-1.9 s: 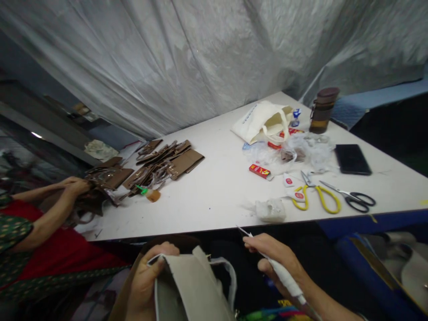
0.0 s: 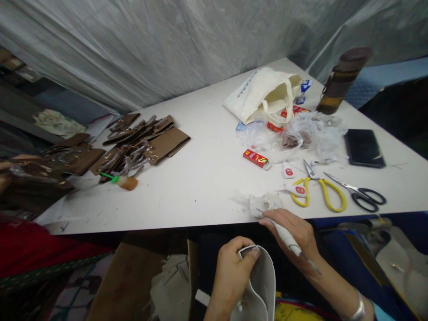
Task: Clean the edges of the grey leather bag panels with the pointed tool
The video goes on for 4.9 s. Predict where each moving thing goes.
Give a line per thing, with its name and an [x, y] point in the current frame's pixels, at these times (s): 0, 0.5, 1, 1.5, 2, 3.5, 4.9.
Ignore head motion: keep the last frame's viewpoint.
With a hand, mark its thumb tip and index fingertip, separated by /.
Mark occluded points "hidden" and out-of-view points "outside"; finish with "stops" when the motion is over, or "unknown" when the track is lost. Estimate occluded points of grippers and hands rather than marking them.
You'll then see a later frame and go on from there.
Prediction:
grey leather bag: [257, 285] [262, 291] [265, 294] [263, 295] [259, 290] [244, 297] [254, 304]
pointed tool with white wrapped handle: [286, 236] [300, 231] [302, 238] [303, 237] [310, 254] [297, 241] [287, 246]
left hand: [256, 253]/[258, 253] [261, 257]/[263, 256] [265, 259]/[266, 261] [264, 259]/[265, 261] [260, 258]/[259, 261] [247, 261]/[243, 260] [253, 264]/[251, 263]
right hand: [264, 221]/[265, 218] [278, 231]/[275, 247] [277, 236]/[277, 255] [279, 234]/[278, 252] [282, 246]/[275, 260] [266, 225]/[267, 226] [261, 245]/[265, 261]

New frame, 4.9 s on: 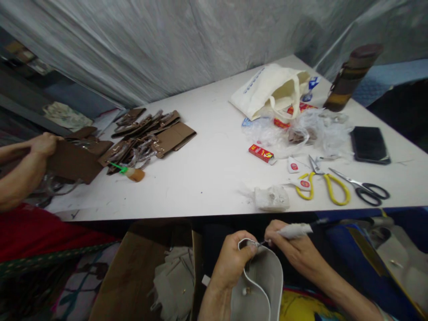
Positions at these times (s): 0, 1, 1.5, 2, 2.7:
grey leather bag: [258, 284] [232, 301] [138, 319] outside [202, 293]
pointed tool with white wrapped handle: [292, 232] [262, 278] [270, 294] [280, 314] [274, 304]
left hand: [258, 248]/[256, 249] [229, 261]/[226, 262] [99, 320]/[115, 299] outside [156, 298]/[155, 292]
right hand: [266, 230]/[270, 246] [247, 280]/[243, 262] unknown

